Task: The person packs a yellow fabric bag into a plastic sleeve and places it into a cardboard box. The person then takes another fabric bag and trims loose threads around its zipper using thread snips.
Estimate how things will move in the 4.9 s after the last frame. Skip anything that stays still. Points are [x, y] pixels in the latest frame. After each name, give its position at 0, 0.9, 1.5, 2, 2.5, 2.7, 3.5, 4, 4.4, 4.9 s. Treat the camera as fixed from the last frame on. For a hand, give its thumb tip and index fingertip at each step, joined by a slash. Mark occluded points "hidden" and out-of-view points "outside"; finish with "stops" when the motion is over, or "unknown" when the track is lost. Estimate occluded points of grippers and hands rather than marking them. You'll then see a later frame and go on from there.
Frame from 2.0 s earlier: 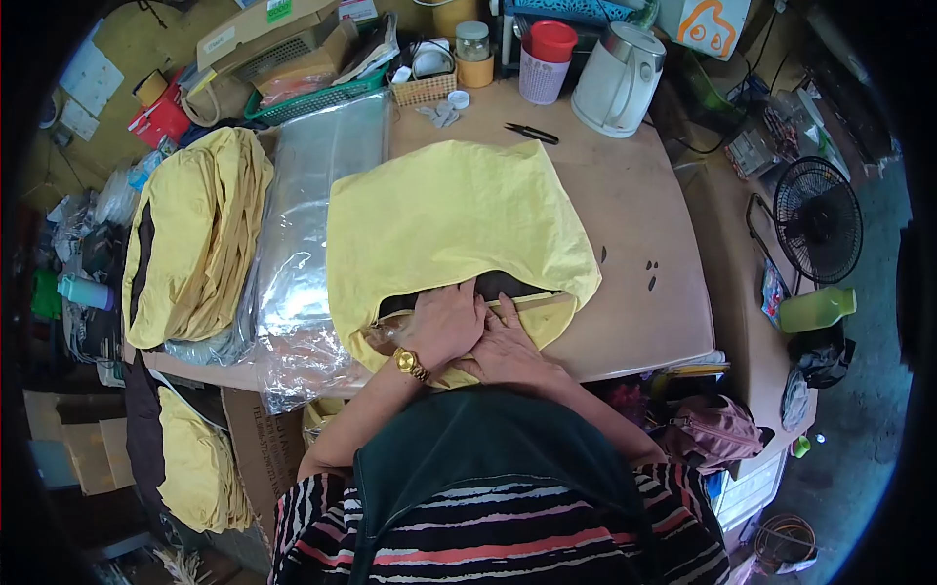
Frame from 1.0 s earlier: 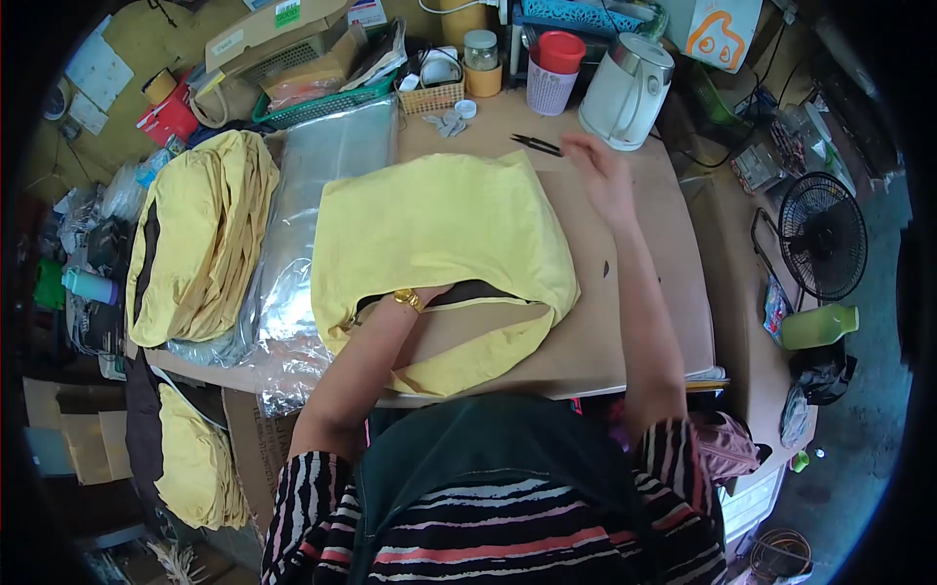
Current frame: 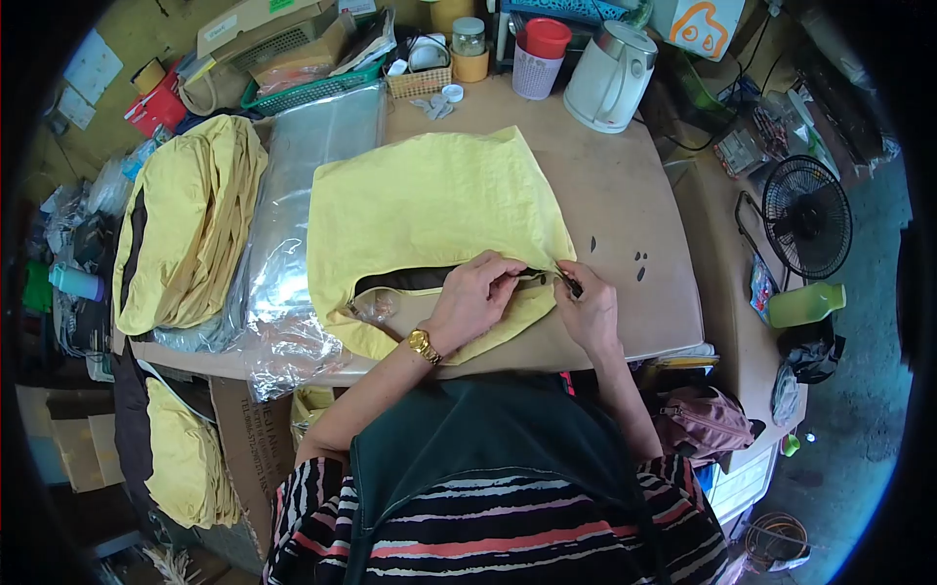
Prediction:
yellow fabric zipper bag: [433, 227] [421, 233] [419, 230] [420, 228] [416, 228] stops
black thread snips: [570, 284] [555, 276] [558, 276] [554, 268] [547, 272] [546, 273] [506, 287] [516, 278] [549, 288] [420, 276]
left hand: [514, 282]/[519, 272] [503, 273]/[499, 274] [516, 296]/[511, 263] [484, 281]/[483, 274] [498, 281]/[494, 277] [486, 279]/[483, 284] [484, 273]/[491, 282] [485, 279]/[487, 284] [353, 325]/[330, 336] [353, 326]/[352, 298]
right hand: [557, 283]/[568, 265] [531, 290]/[535, 288] [528, 286]/[531, 282] [527, 280]/[532, 276] [521, 284]/[523, 279] [517, 287]/[520, 280] [516, 299]/[525, 296] [524, 291]/[533, 285] [512, 288]/[517, 260] [396, 294]/[399, 287]

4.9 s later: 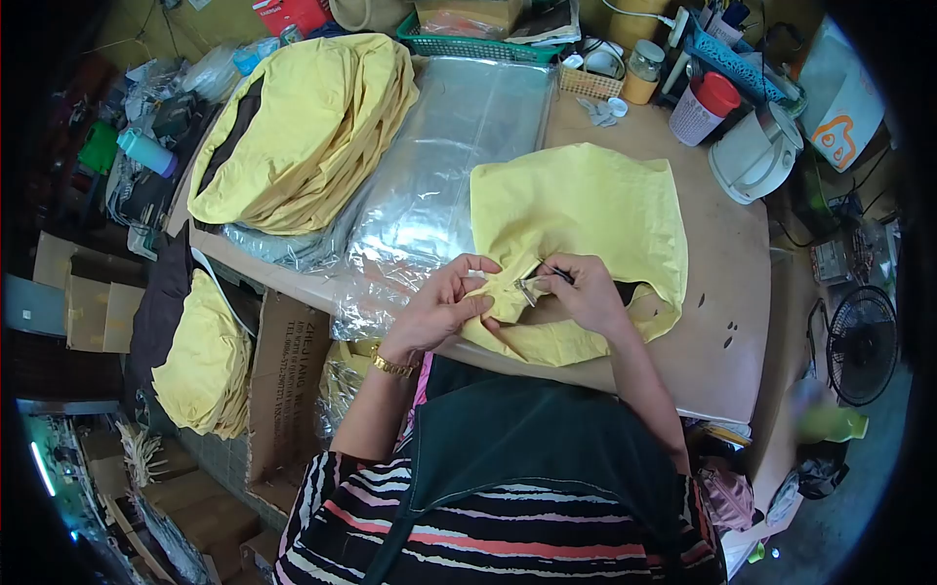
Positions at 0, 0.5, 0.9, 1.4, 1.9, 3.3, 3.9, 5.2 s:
yellow fabric zipper bag: [580, 234] [585, 240] [594, 239] [602, 237] [609, 238] [617, 234] [613, 243] [605, 222]
black thread snips: [561, 273] [573, 313] [583, 322] [626, 317] [587, 322] [613, 284] [582, 307] [600, 299]
left hand: [491, 301]/[495, 272] [511, 313]/[521, 277] [536, 322]/[546, 296] [532, 300]/[532, 298] [544, 310]/[532, 297] [542, 290]/[540, 290] [534, 335]/[520, 297] [557, 302]/[558, 280]
right hand: [538, 283]/[541, 277] [545, 315]/[563, 298] [553, 309]/[557, 302] [577, 320]/[587, 317] [556, 309]/[558, 288] [584, 302]/[617, 261] [560, 305]/[574, 285] [565, 291]/[574, 289]

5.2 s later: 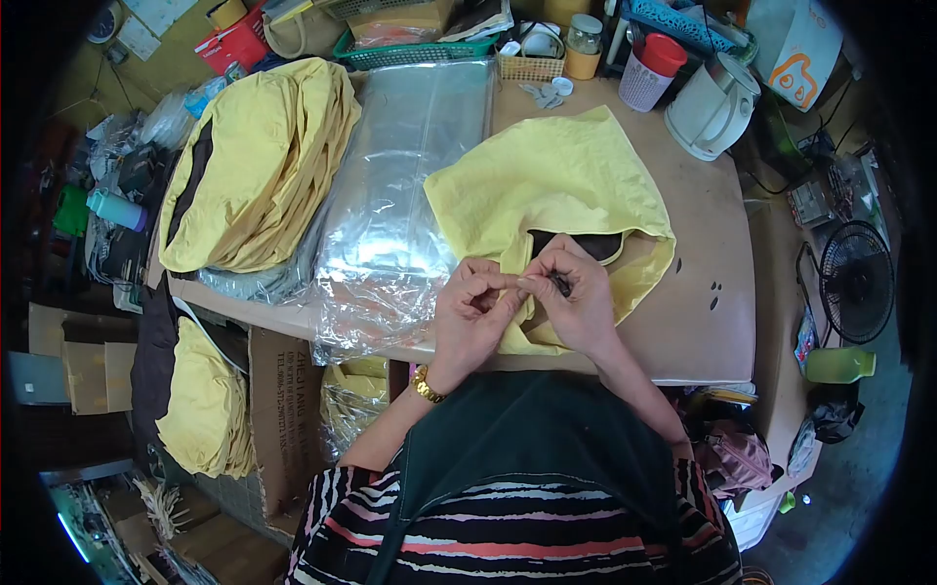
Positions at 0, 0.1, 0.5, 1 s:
black thread snips: [561, 284] [569, 286] [537, 293] [532, 290]
left hand: [520, 294]/[516, 272] [516, 290]/[512, 276] [503, 290]/[495, 288] [500, 297]/[493, 296]
right hand: [523, 282]/[532, 279] [528, 282]/[536, 272] [540, 306]/[544, 279] [528, 304]/[535, 280]

